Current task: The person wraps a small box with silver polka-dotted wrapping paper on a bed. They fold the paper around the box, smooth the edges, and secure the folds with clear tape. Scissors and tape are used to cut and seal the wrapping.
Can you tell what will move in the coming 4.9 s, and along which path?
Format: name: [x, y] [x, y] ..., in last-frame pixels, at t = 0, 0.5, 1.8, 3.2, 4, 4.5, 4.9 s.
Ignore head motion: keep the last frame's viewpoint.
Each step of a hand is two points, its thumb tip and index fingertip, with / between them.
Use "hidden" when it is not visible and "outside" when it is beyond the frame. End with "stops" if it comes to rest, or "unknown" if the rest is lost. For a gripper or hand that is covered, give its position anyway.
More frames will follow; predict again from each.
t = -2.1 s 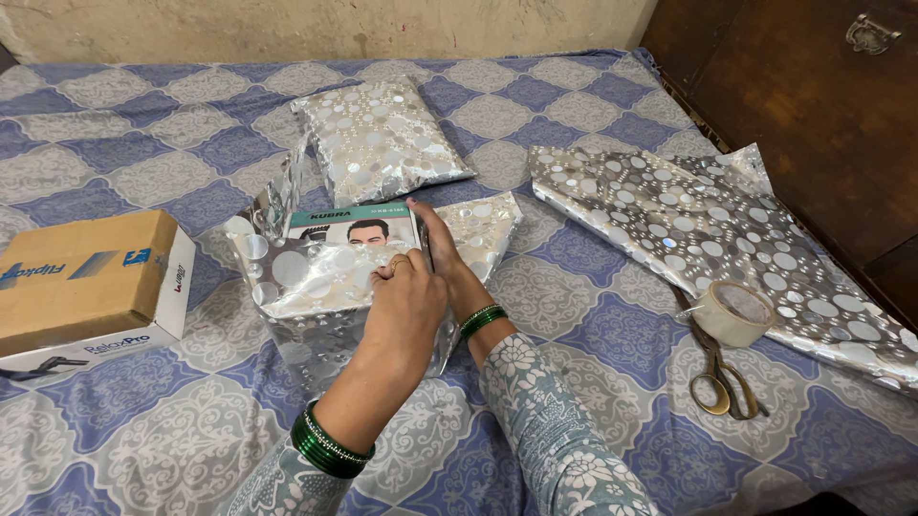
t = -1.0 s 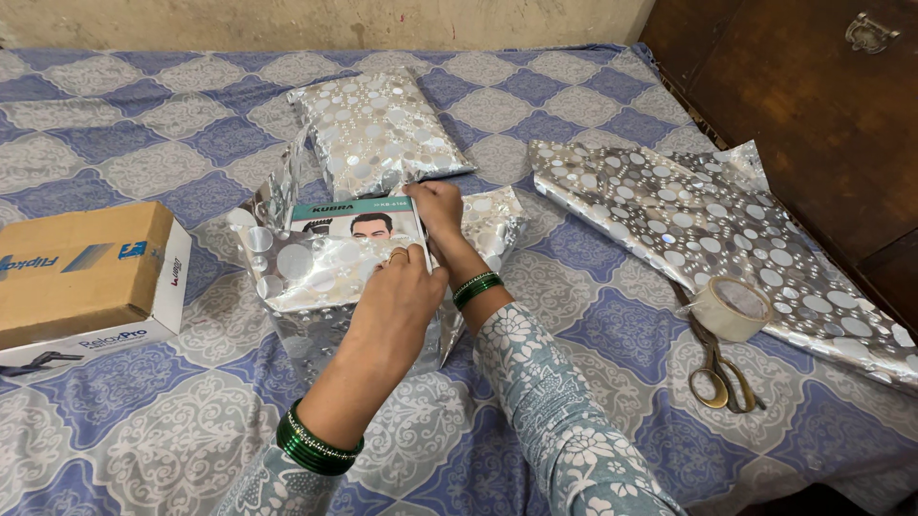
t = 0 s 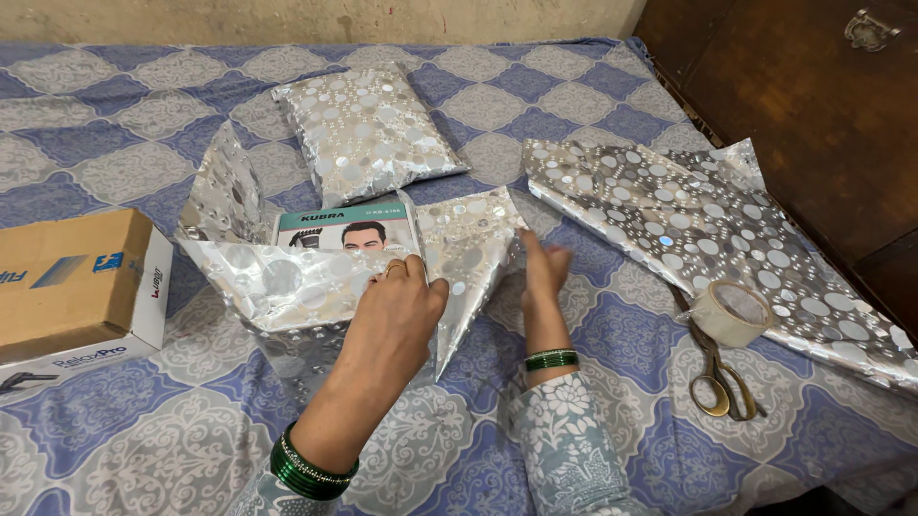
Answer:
silver polka-dot wrapping sheet: [344, 298] [339, 301] [334, 300] [316, 318] [358, 306] stops
left hand: [406, 330]/[425, 299] [408, 327]/[423, 302] [415, 317]/[420, 289] [417, 327]/[369, 267] [261, 231]/[289, 222] [346, 278]/[345, 237] [351, 285]/[354, 256]
right hand: [524, 231]/[539, 240] [469, 220]/[470, 216] [380, 247]/[366, 216] [371, 254]/[371, 214] [359, 259]/[375, 214] [362, 262]/[373, 217] [356, 262]/[339, 227]

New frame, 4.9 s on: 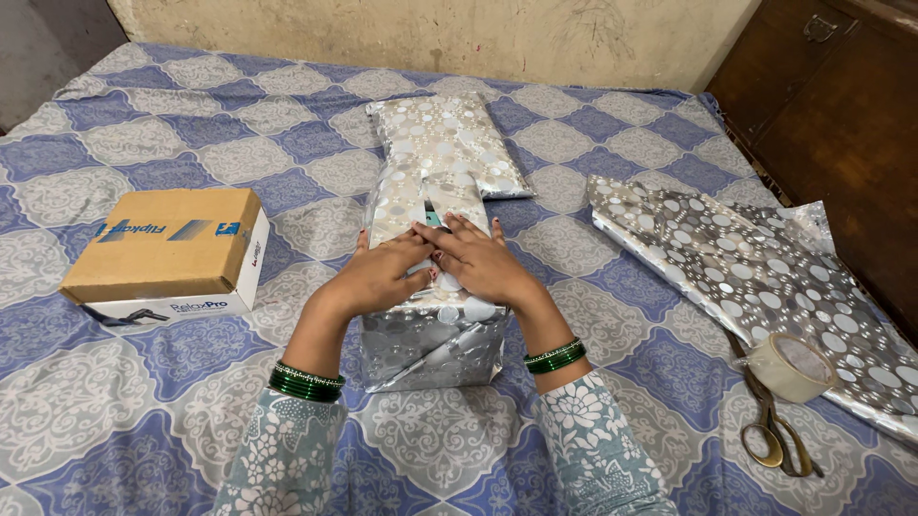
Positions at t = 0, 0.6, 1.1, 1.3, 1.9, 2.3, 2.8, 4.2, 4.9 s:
silver polka-dot wrapping sheet: [430, 298] [423, 291] [416, 279] [415, 285] [421, 279] [422, 275] [424, 269] [398, 273] [402, 274]
left hand: [427, 276]/[429, 251] [398, 211]/[358, 185] [426, 181]/[378, 147] [418, 175]/[395, 160] [420, 164]/[427, 166] [425, 199]/[436, 192] [403, 202]/[373, 157] [506, 298]/[463, 224] [511, 296]/[462, 228]
right hand: [434, 256]/[422, 223] [434, 254]/[418, 235] [433, 249]/[416, 228] [435, 250]/[417, 225] [438, 248]/[419, 225] [437, 252]/[421, 230] [435, 251]/[417, 228] [486, 188]/[473, 187] [433, 168]/[439, 153]

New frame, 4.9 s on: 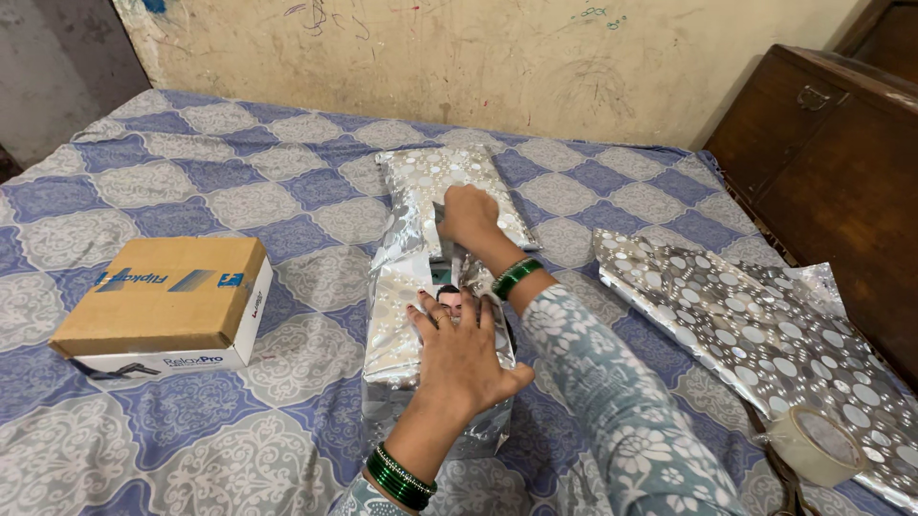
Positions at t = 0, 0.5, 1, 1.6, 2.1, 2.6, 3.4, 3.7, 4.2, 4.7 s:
left hand: [526, 369]/[476, 295] [525, 371]/[477, 296] [524, 372]/[478, 296] [524, 372]/[476, 296] [524, 372]/[478, 297] [524, 370]/[479, 298] [522, 372]/[470, 274] [525, 377]/[468, 287] [525, 378]/[479, 299] [529, 376]/[485, 302]
right hand: [447, 229]/[453, 214] [467, 269]/[468, 261] [484, 205]/[471, 245] [481, 239]/[447, 257] [473, 240]/[450, 252] [457, 273]/[444, 266] [524, 295]/[476, 297] [554, 303]/[498, 326] [555, 313]/[517, 316] [505, 310]/[482, 294]

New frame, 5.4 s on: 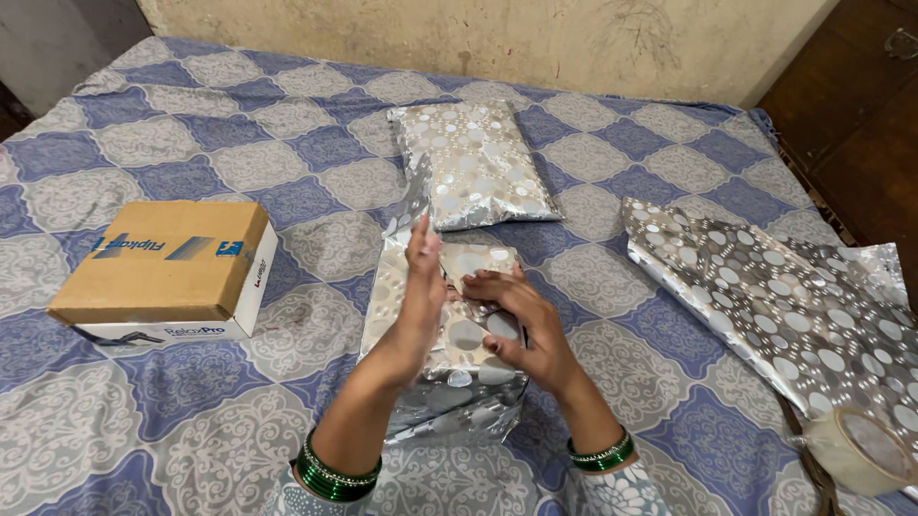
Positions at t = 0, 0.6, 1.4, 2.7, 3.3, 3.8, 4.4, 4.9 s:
silver polka-dot wrapping sheet: [448, 341] [431, 336] [431, 333] [424, 338] [422, 338] [432, 335] [462, 323] [346, 342]
left hand: [418, 245]/[427, 219] [415, 210]/[392, 199] [455, 223]/[446, 227] [392, 222]/[407, 230] [344, 214]/[358, 212] [390, 202]/[399, 195] [442, 324]/[445, 246] [247, 371]/[220, 295]
right hand: [486, 339]/[467, 290] [464, 394]/[443, 307] [463, 386]/[442, 308] [466, 383]/[445, 305] [464, 375]/[445, 299] [468, 376]/[452, 291] [538, 296]/[512, 291] [554, 384]/[539, 351]

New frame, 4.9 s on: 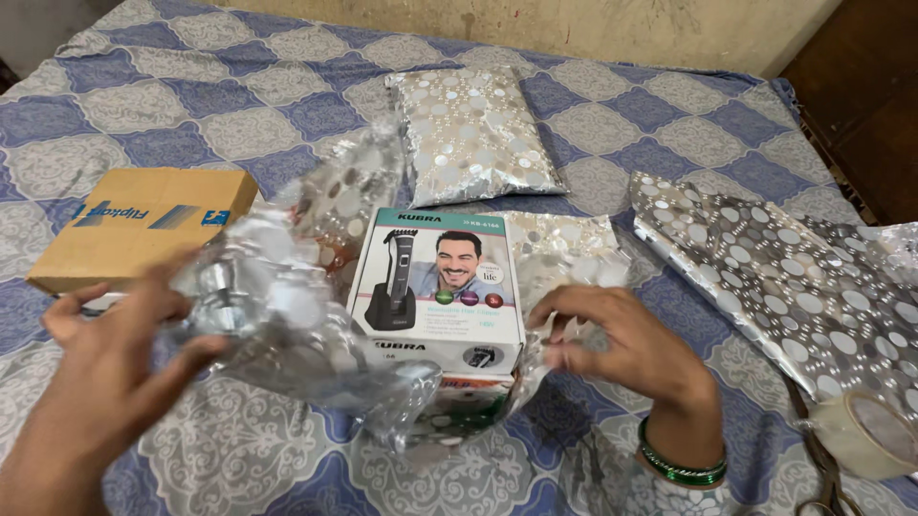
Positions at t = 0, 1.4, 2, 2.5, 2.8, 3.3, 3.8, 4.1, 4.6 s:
silver polka-dot wrapping sheet: [337, 322] [372, 452] [367, 415] [371, 446] [374, 408] [372, 389] [340, 364] [335, 353] [338, 349]
left hand: [237, 351]/[208, 274] outside [323, 418]/[310, 430] [144, 511]/[156, 505] [121, 432]/[138, 438] [248, 383]/[224, 347] [456, 367]/[447, 331] [442, 354]/[443, 328] [442, 353]/[446, 330]
right hand: [549, 367]/[535, 333] outside [537, 408]/[550, 400] [654, 472]/[629, 462] [636, 403]/[626, 407] [608, 357]/[617, 361] [648, 427]/[659, 406] [748, 458]/[743, 442] [716, 428]/[735, 419]

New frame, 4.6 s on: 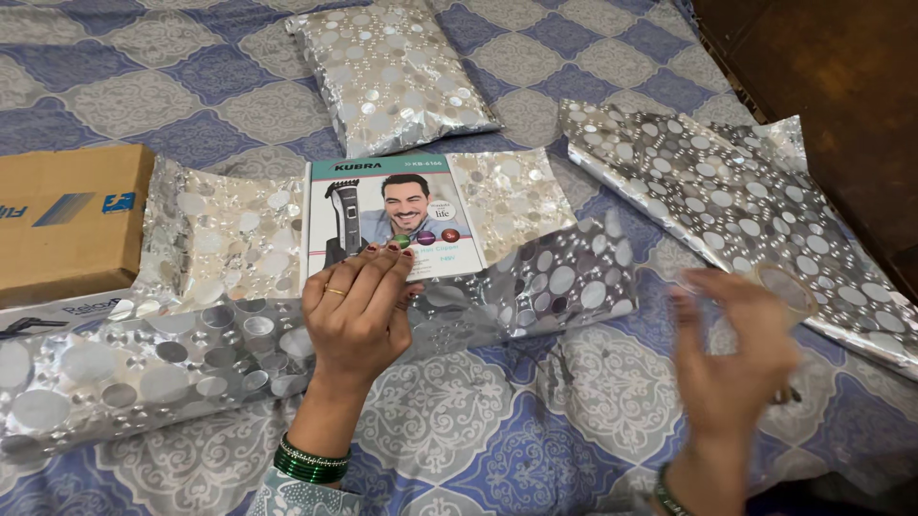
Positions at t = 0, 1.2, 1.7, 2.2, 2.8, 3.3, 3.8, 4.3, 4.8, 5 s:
silver polka-dot wrapping sheet: [294, 290] [276, 251] [296, 216] [269, 208] [248, 271] [249, 282] [205, 256] [247, 287] [268, 323] [268, 323]
Kubra hair clipper box: [390, 221] [390, 221] [390, 221] [390, 221] [390, 221] [390, 221] [390, 221] [390, 221] [390, 221] [400, 240]
left hand: [404, 276]/[405, 253] [400, 292]/[388, 260] [416, 278]/[412, 245] [416, 272]/[410, 244] [422, 289]/[417, 256] [435, 290]/[435, 272] [424, 292]/[418, 262] [420, 303]/[420, 267] [349, 297]/[290, 255] [361, 300]/[331, 254]
right hand: [664, 292]/[679, 282] [464, 269]/[444, 260] [464, 263]/[447, 258] [450, 262]/[438, 256] [379, 153]/[381, 150] [395, 173]/[396, 160] [409, 152]/[375, 159] [385, 176]/[382, 156] [461, 219]/[477, 210] [449, 255]/[448, 228]

